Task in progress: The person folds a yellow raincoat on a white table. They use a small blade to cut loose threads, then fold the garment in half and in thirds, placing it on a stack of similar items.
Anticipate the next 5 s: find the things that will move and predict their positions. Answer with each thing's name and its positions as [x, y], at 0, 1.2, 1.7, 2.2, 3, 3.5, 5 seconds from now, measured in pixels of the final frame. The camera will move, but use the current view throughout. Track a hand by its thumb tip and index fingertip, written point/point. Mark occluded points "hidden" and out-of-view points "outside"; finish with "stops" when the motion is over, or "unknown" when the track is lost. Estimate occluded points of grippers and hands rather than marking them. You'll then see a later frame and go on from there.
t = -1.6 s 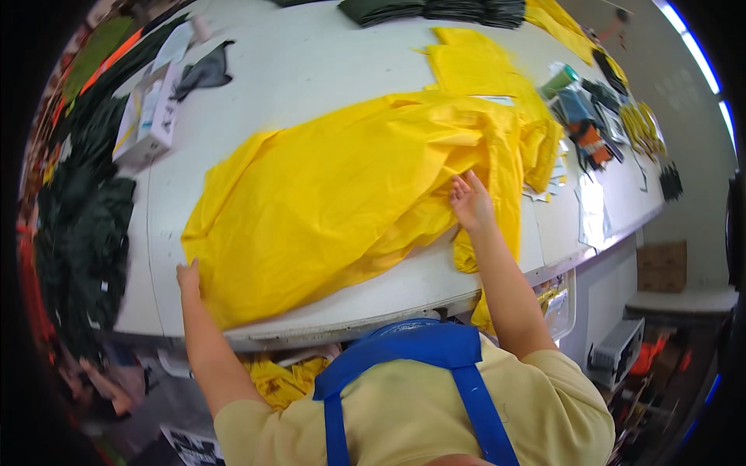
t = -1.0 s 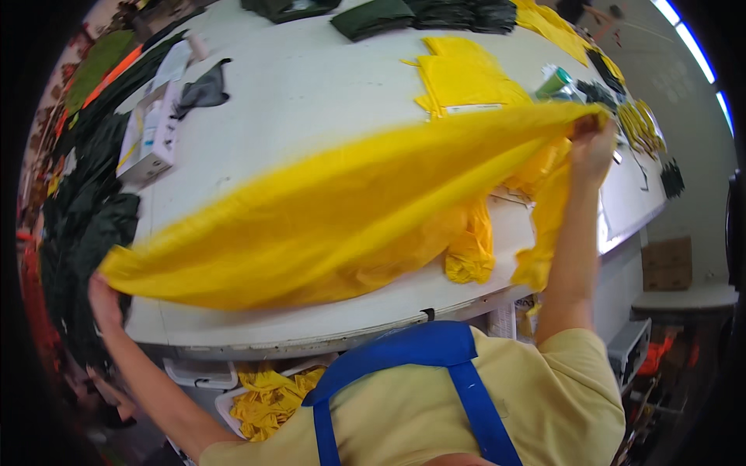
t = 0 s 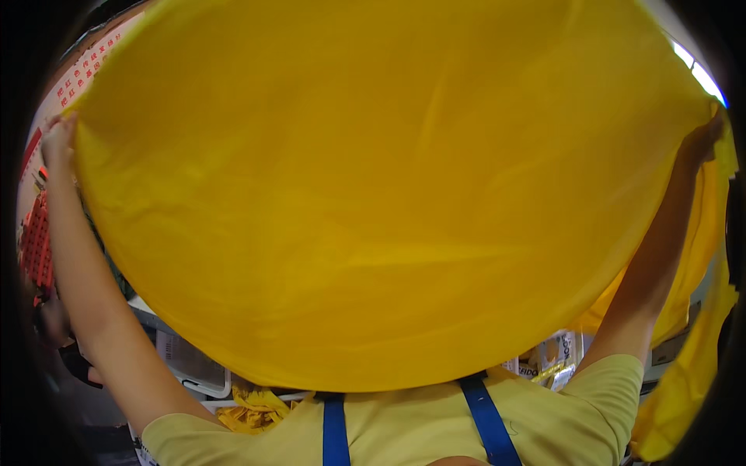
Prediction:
yellow raincoat: [379, 192] [386, 211] [397, 207] [375, 206] [394, 251] [435, 238] [455, 230]
left hand: [69, 118]/[66, 113] [265, 288]/[267, 280] [205, 240]/[209, 233] [179, 270]/[185, 260] [273, 278]/[260, 258] [363, 331]/[360, 308] [494, 327]/[495, 312]

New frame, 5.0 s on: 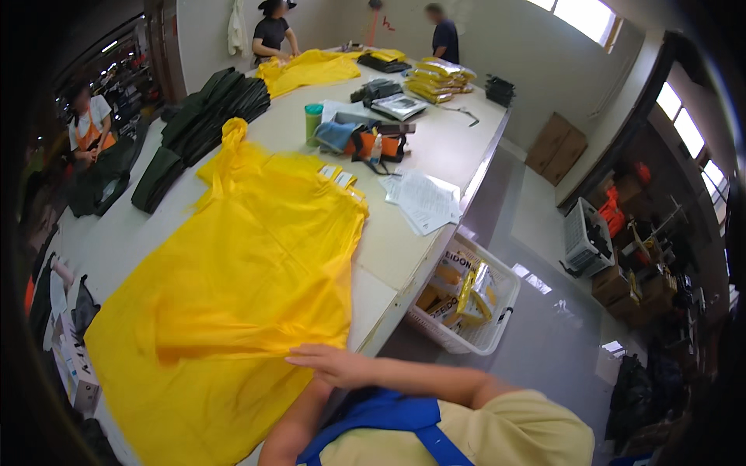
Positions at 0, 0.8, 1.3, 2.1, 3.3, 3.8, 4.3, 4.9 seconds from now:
yellow raincoat: [233, 303] [272, 335] [239, 366] [218, 339] [228, 356] [226, 369] [230, 377] [251, 351]
left hand: [356, 339]/[346, 324] [318, 380]/[314, 376] [219, 416]/[201, 418] [219, 414]/[214, 395] [197, 430]/[198, 437] [182, 408]/[184, 412] [210, 444]/[212, 447] [184, 434]/[194, 429]
right hand: [324, 367]/[300, 348] [350, 242]/[351, 235] [288, 330]/[276, 319] [256, 378]/[250, 378] [329, 379]/[303, 362] [337, 372]/[314, 361] [340, 373]/[315, 363] [347, 373]/[321, 368]

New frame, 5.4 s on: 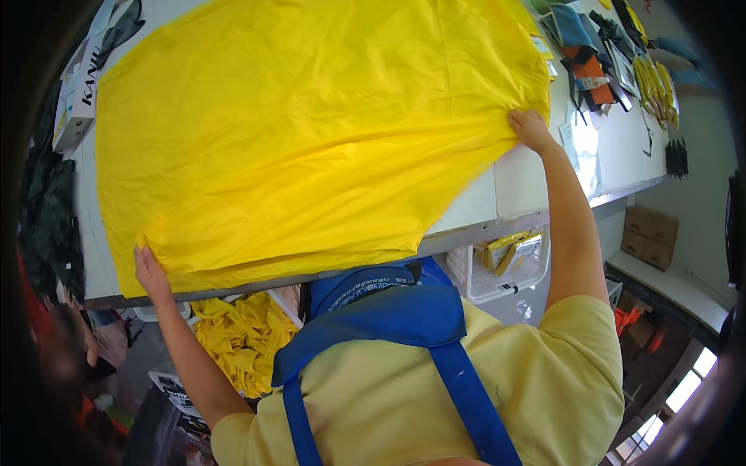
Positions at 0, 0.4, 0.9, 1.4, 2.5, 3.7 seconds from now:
yellow raincoat: [321, 134] [281, 147] [259, 156] [250, 167] [341, 126] [313, 136]
left hand: [150, 248]/[150, 238] [185, 250]/[167, 236] [195, 222]/[177, 206] [153, 290]/[153, 292] [224, 189]/[211, 165] [260, 113]/[254, 86]
right hand: [511, 120]/[511, 121] [383, 225]/[371, 194] [397, 224]/[380, 203] [439, 240]/[425, 232] [525, 165]/[522, 146] [443, 132]/[439, 115]

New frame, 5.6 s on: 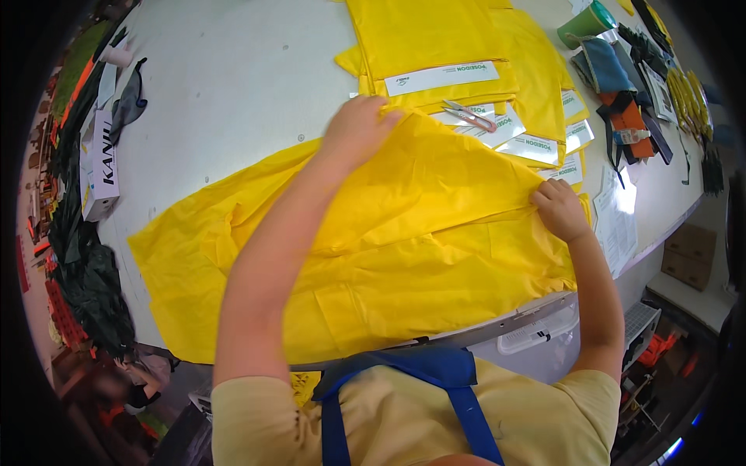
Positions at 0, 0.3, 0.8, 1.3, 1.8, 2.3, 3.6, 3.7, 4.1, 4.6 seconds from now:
yellow raincoat: [367, 245] [370, 250] [295, 275] [275, 317] [303, 305] [320, 289] [295, 308] [321, 302] [396, 254] [403, 253]
small thread snips: [470, 115] [470, 115] [470, 115] [470, 115] [470, 115] hidden [427, 178] [490, 128] stops
left hand: [369, 125]/[363, 112] [408, 107]/[402, 104] [231, 254]/[221, 244] [293, 317]/[281, 308] [336, 325]/[326, 338] [330, 307]/[319, 313] [332, 314]/[319, 319] [333, 304]/[323, 304] [345, 292]/[340, 298] [280, 252]/[270, 232]
right hand: [546, 205]/[543, 203] [535, 226]/[535, 223] [304, 266]/[302, 241] [329, 309]/[322, 304] [375, 319]/[371, 329] [412, 174]/[416, 149] [433, 200]/[427, 179] [477, 140]/[482, 126] [369, 285]/[372, 255] [339, 277]/[337, 265]

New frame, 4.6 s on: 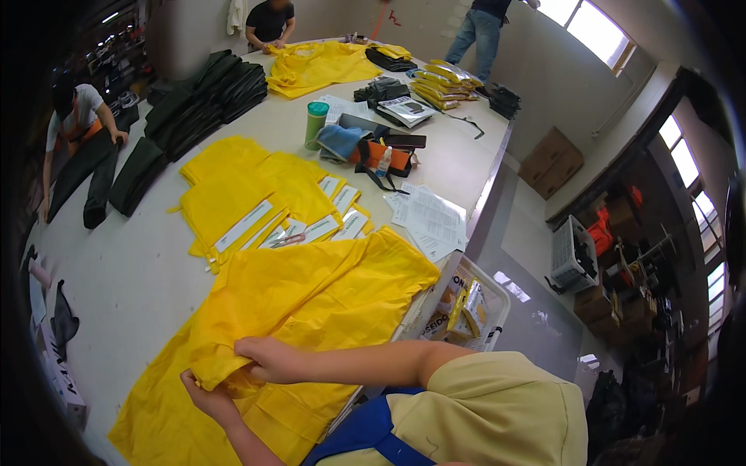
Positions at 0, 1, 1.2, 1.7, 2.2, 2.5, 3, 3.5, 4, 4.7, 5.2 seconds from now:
yellow raincoat: [274, 332] [233, 401] [232, 400] [234, 398] [233, 409] [266, 429] [293, 397] [268, 429] [256, 454] [259, 455] [326, 305]
left hand: [208, 371]/[198, 364] [183, 398]/[183, 408] [172, 405]/[172, 406] [155, 386]/[151, 384] [155, 400]/[152, 393] outside [276, 465]/[249, 455] outside/[252, 456] outside unknown
right hand: [244, 361]/[237, 352] [243, 259]/[240, 254] [243, 259]/[246, 256] [245, 262]/[247, 256] [268, 265]/[263, 257] [373, 351]/[362, 350] [371, 246]/[357, 244] [346, 301]/[318, 283] [322, 402]/[300, 394] [317, 450]/[290, 427] [302, 454]/[285, 440]

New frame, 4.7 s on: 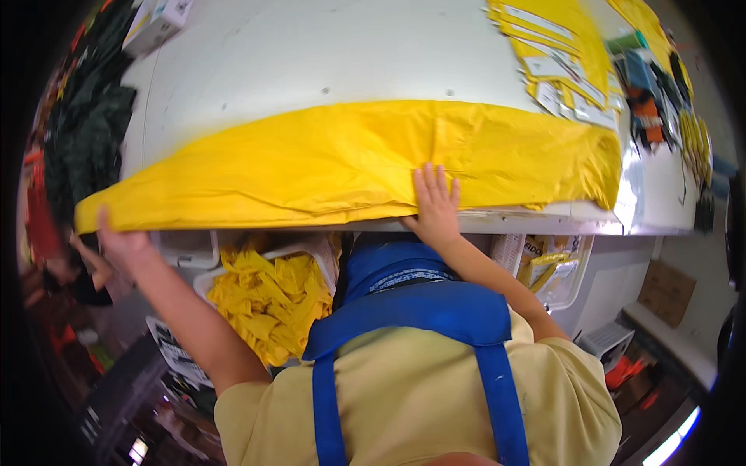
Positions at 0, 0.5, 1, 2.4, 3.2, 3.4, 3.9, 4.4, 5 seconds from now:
yellow raincoat: [367, 163] [579, 128] [546, 150] [507, 163] [521, 168] [532, 170] [563, 165] [555, 165] [528, 163]
left hand: [106, 208]/[108, 194] [645, 188]/[646, 179] [480, 176]/[504, 147] [427, 184]/[427, 145] [394, 178]/[399, 135] [392, 173]/[398, 130] [579, 198]/[596, 182] [582, 185]/[595, 181] [413, 165]/[414, 133]
right hand: [405, 216]/[417, 172] [397, 204]/[398, 177] [433, 233]/[421, 209] [588, 169]/[599, 160] [580, 219]/[597, 215] [580, 224]/[589, 223] [585, 226]/[591, 226] [584, 221]/[586, 225] [572, 183]/[587, 164]

